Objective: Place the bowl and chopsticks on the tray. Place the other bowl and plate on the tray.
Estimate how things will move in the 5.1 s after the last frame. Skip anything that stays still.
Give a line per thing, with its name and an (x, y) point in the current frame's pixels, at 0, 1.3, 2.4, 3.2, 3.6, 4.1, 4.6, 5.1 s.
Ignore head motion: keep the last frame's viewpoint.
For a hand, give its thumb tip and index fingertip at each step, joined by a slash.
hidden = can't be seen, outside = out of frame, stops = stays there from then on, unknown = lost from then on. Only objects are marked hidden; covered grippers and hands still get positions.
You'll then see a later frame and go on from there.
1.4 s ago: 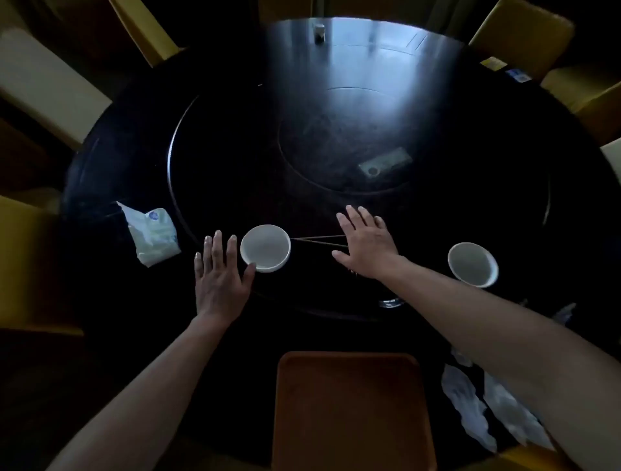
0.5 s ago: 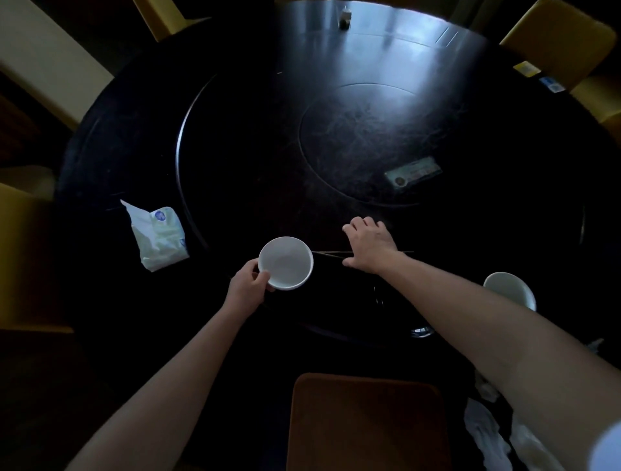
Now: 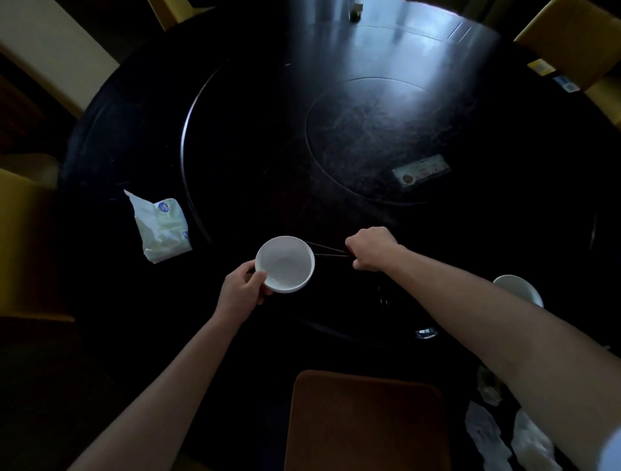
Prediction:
white bowl: (285, 264) (307, 388) (328, 424) (324, 421) (319, 405) (328, 411) stops
pair of brown chopsticks: (347, 253) (431, 346) (351, 382) (369, 382) (374, 378) stops
left hand: (261, 275)/(267, 267) (281, 410)/(286, 394) (308, 448)/(295, 425) (304, 447)/(294, 428) (301, 431)/(289, 415) (305, 433)/(281, 416) (386, 343)/(362, 312) (388, 304)/(372, 294)
right hand: (356, 261)/(357, 253) (429, 369)/(430, 369) (360, 399)/(360, 380) (399, 406)/(399, 386) (400, 392)/(404, 383) (409, 395)/(411, 375) (550, 333)/(575, 313) (520, 316)/(514, 339)

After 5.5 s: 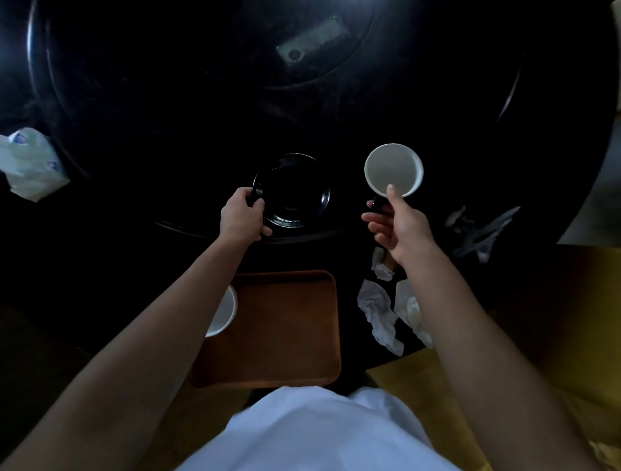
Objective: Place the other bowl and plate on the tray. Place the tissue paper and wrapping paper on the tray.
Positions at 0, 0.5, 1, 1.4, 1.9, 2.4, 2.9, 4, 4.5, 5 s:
black saucer plate: (291, 190) (289, 198) (278, 278) (287, 309) (289, 310) (295, 311) (293, 309) (294, 315) stops
black cup-like bowl with white interior: (394, 171) (395, 170) (367, 184) (308, 252) (287, 294) (294, 301) (292, 311) stops
narrow crumpled white tissue: (379, 315) (379, 315) (379, 315) (379, 315) (379, 315) (379, 315) (379, 315) (379, 315) (385, 320) (388, 328)
left hand: (260, 199)/(257, 195) (258, 214)/(255, 207) (245, 298)/(241, 286) (255, 324)/(252, 312) (261, 326)/(256, 315) (269, 330)/(260, 317) (268, 330)/(263, 316) (274, 364)/(265, 338) (391, 339)/(377, 302) (382, 327)/(378, 317)
right hand: (388, 187)/(367, 207) (386, 200)/(378, 209) (375, 221)/(365, 236) (328, 292)/(322, 300) (307, 330)/(308, 339) (311, 334)/(312, 344) (306, 347)/(302, 346) (385, 357)/(394, 326) (414, 331)/(413, 296) (420, 326)/(417, 308)

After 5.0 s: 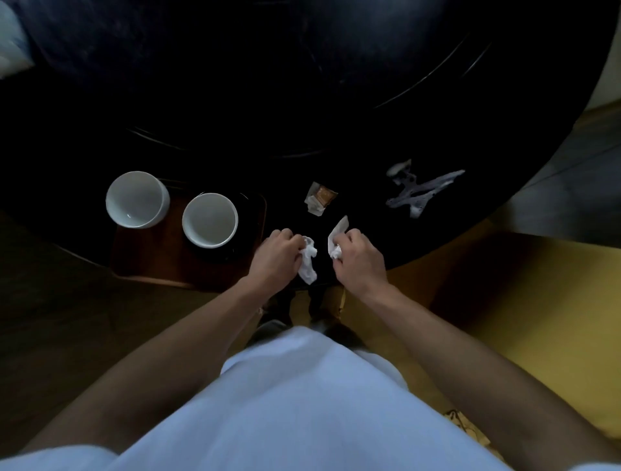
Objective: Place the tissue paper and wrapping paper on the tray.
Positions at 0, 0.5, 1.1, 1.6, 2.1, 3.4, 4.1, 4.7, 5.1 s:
narrow crumpled white tissue: (307, 258) (309, 208) (315, 205) (314, 203) (232, 211) (123, 259) (148, 248) stops
large crumpled white tissue: (337, 241) (346, 203) (340, 215) (354, 228) (332, 225) (174, 286) (174, 265) (166, 276) (242, 280)
small brown and white wrapper: (320, 198) (320, 198) (326, 197) (342, 204) (315, 193) (171, 267) (172, 247) stops
left hand: (299, 254)/(298, 246) (298, 202)/(300, 177) (305, 198)/(317, 175) (300, 197)/(300, 194) (220, 214)/(212, 205) (105, 263)/(105, 254) (137, 251)/(132, 240) (113, 252)/(107, 228) (180, 243)/(189, 229)
right hand: (335, 260)/(337, 244) (345, 213)/(344, 177) (339, 211)/(335, 192) (346, 219)/(353, 204) (316, 214)/(326, 191) (165, 288)/(173, 262) (168, 270)/(180, 242) (161, 275)/(169, 266) (234, 266)/(256, 260)

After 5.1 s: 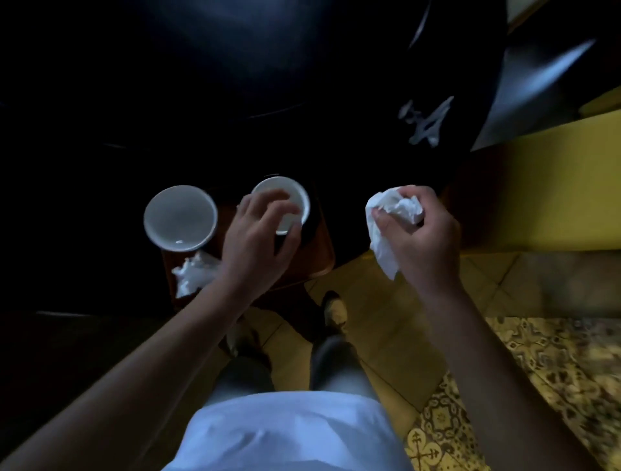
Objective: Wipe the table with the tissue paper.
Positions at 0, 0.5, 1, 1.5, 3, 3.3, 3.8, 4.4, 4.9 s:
large crumpled white tissue: (390, 218) (481, 165) (484, 108) (460, 97) (444, 130) (410, 87) (428, 128) (436, 152) (421, 98)
left hand: (294, 220)/(290, 207) (377, 181)/(358, 153) (374, 180)/(352, 156) (371, 181)/(351, 155) (378, 164)/(351, 144) stops
right hand: (376, 209)/(393, 195) (475, 155)/(483, 150) (476, 102)/(487, 99) (459, 106)/(458, 99) (444, 129)/(442, 124) (417, 88)/(411, 87) (432, 128)/(428, 122) (434, 161)/(438, 156) (429, 102)/(423, 94)

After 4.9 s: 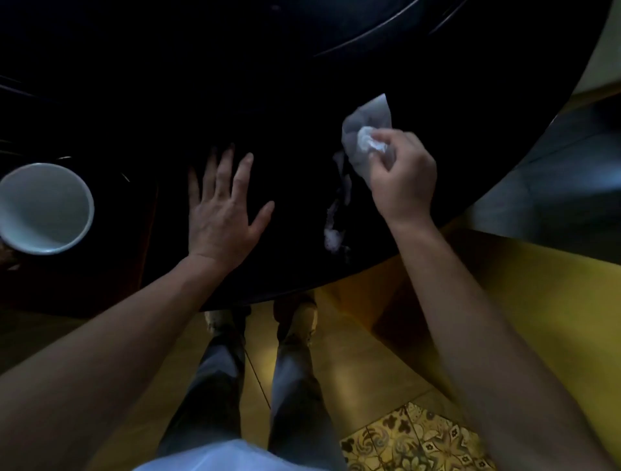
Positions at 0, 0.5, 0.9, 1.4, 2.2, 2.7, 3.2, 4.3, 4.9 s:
large crumpled white tissue: (368, 138) (316, 210) (367, 230) (303, 214) (296, 240) (358, 163) (397, 132) (321, 182) (306, 193)
left hand: (268, 202)/(241, 155) (245, 228)/(216, 188) (243, 228)/(215, 189) (244, 228)/(215, 188) (243, 228)/(215, 189) (244, 229)/(216, 190) (243, 228)/(216, 189) (229, 243)/(207, 207) (228, 242)/(207, 206)
right hand: (376, 149)/(374, 134) (327, 224)/(320, 203) (363, 245)/(374, 225) (304, 242)/(308, 211) (307, 265)/(298, 240) (365, 189)/(365, 163) (409, 146)/(411, 125) (345, 193)/(339, 184) (312, 205)/(313, 182)

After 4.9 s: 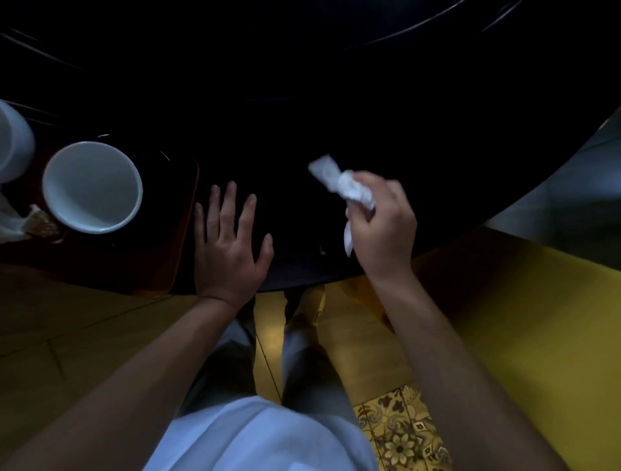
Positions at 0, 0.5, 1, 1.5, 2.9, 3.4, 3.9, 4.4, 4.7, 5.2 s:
large crumpled white tissue: (347, 188) (339, 246) (331, 286) (386, 131) (385, 251) (312, 309) (348, 256) (318, 307) (336, 309) (280, 229)
left hand: (265, 231)/(246, 194) (265, 231)/(246, 193) (265, 229)/(245, 193) (266, 232)/(246, 193) (266, 232)/(246, 194) (265, 231)/(246, 193) (266, 257)/(250, 216) (270, 262)/(261, 220) (259, 267)/(247, 225) (219, 307)/(225, 268)
right hand: (352, 201)/(355, 178) (341, 247)/(346, 234) (329, 292)/(334, 266) (407, 153)/(402, 131) (383, 260)/(393, 234) (310, 316)/(312, 295) (344, 261)/(352, 241) (313, 312)/(317, 295) (333, 311)/(337, 301) (271, 233)/(288, 216)

